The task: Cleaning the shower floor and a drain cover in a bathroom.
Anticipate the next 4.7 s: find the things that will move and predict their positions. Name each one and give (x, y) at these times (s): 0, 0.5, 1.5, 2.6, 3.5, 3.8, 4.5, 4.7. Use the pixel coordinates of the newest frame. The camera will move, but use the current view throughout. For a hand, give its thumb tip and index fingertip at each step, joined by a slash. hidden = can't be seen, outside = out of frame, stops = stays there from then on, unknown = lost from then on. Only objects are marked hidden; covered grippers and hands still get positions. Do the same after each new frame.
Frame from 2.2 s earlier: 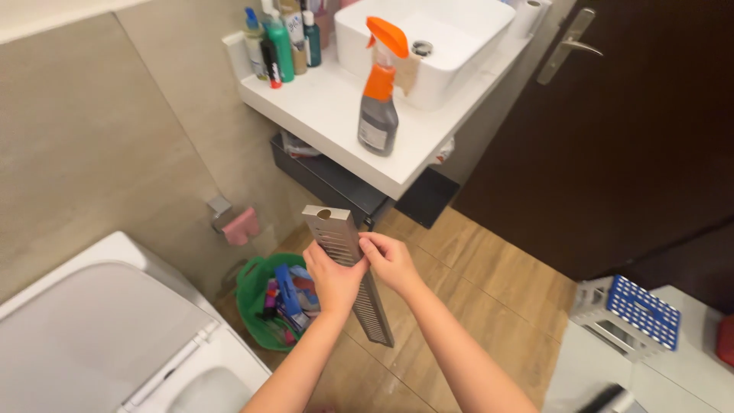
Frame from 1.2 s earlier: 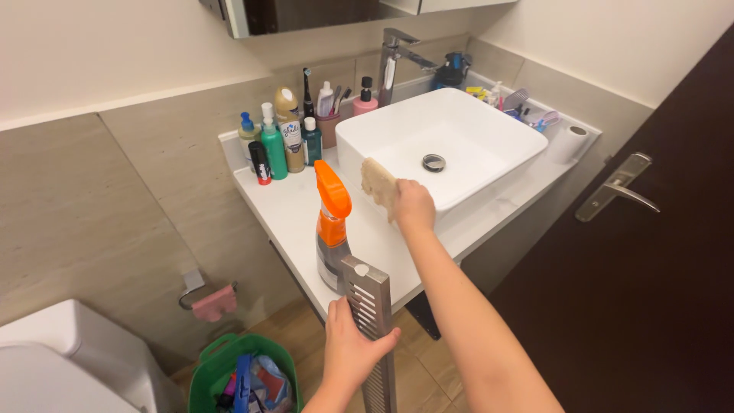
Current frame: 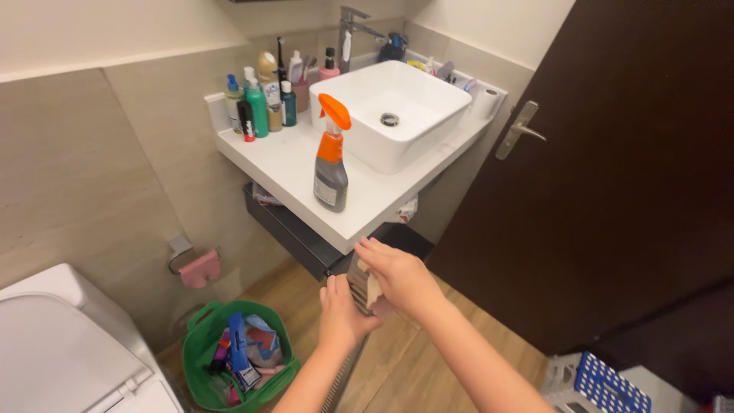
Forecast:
long slotted metal drain cover: (350, 342) (359, 310) (352, 332) (352, 340) (335, 357) (346, 351) (376, 358) (365, 337)
beige cleaning cloth: (374, 289) (377, 265) (380, 306) (354, 299) (340, 290) (326, 299) (351, 302) (368, 350)
left hand: (378, 318)/(350, 284) (364, 284)/(336, 259) (371, 337)/(337, 298) (361, 312)/(311, 286) (346, 325)/(301, 306) (330, 300)/(306, 289) (373, 293)/(351, 296) (392, 303)/(368, 309)
right hand: (374, 271)/(359, 248) (379, 264)/(383, 258) (328, 272)/(336, 273) (364, 283)/(360, 278) (332, 271)/(337, 265) (324, 294)/(333, 264) (357, 273)/(344, 292) (369, 299)/(354, 311)

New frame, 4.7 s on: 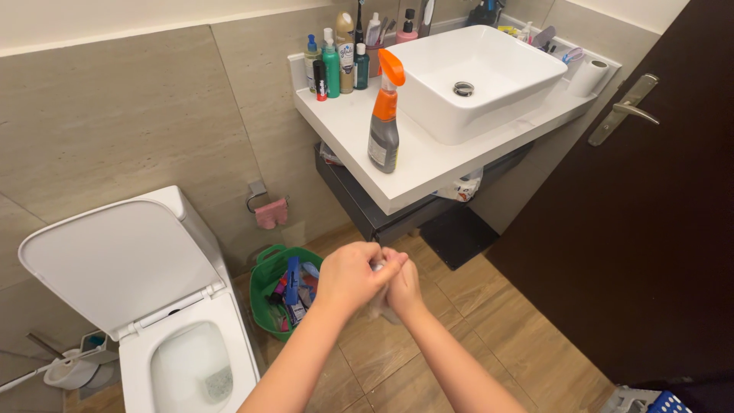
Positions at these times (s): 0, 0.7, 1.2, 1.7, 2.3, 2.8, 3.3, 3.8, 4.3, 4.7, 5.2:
long slotted metal drain cover: (376, 287) (374, 299) (381, 303) (364, 319) (362, 290) (373, 278) (350, 262) (336, 268) (315, 255) (310, 247) (319, 252)
beige cleaning cloth: (381, 303) (389, 306) (473, 317) (412, 297) (491, 234) (452, 212) (359, 251) (383, 310) (455, 298) (419, 282) (456, 289)
left hand: (402, 258)/(381, 260) (357, 243)/(355, 252) (247, 248)/(257, 263) (415, 315)/(405, 298) (398, 285)/(378, 282) (370, 273)/(361, 275) (316, 242)/(337, 243) (274, 250)/(293, 235) (255, 259)/(278, 240) (249, 249)/(280, 232) (252, 262)/(278, 241)
right hand: (390, 255)/(375, 264) (403, 286)/(392, 292) (479, 304)/(480, 315) (412, 281)/(424, 292) (496, 216)/(499, 217) (476, 190)/(468, 179) (361, 267)/(347, 250) (391, 350)/(379, 337) (454, 317)/(448, 295) (419, 294)/(416, 280) (452, 317)/(441, 298)

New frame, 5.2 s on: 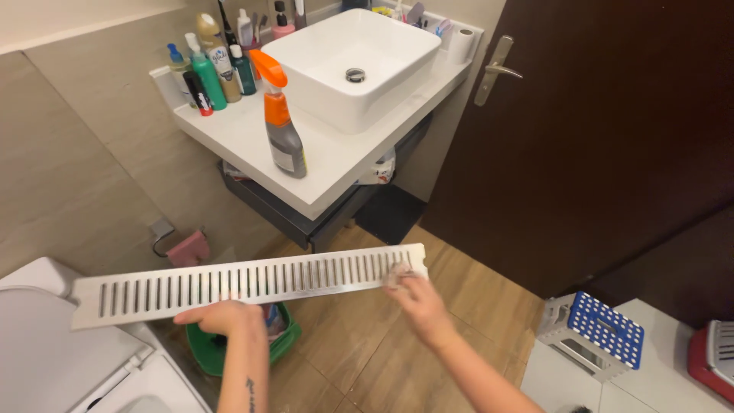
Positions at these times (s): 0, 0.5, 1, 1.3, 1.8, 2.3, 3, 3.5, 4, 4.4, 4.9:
long slotted metal drain cover: (255, 282) (275, 289) (270, 307) (288, 304) (289, 302) (232, 306) (200, 306) (190, 311) (170, 319) (182, 332) (201, 357)
beige cleaning cloth: (400, 275) (416, 265) (413, 276) (323, 308) (239, 240) (328, 332) (319, 330) (253, 331) (275, 314) (271, 345) (277, 364)
left hand: (177, 321)/(203, 286) (190, 330)/(208, 295) (182, 337)/(204, 302) (221, 308)/(245, 282) (254, 306)/(283, 291) (175, 322)/(210, 302) (160, 332)/(189, 318) (157, 324)/(176, 319) (132, 339)/(155, 340) (164, 346)/(176, 339) (186, 371)/(202, 368)
right hand: (404, 303)/(389, 289) (428, 274)/(426, 260) (409, 260)/(411, 259) (318, 292)/(305, 270) (248, 232)/(234, 200) (344, 336)/(336, 326) (312, 335)/(318, 335) (266, 305)/(262, 308) (277, 296)/(283, 292) (270, 332)/(274, 329) (292, 370)/(296, 360)

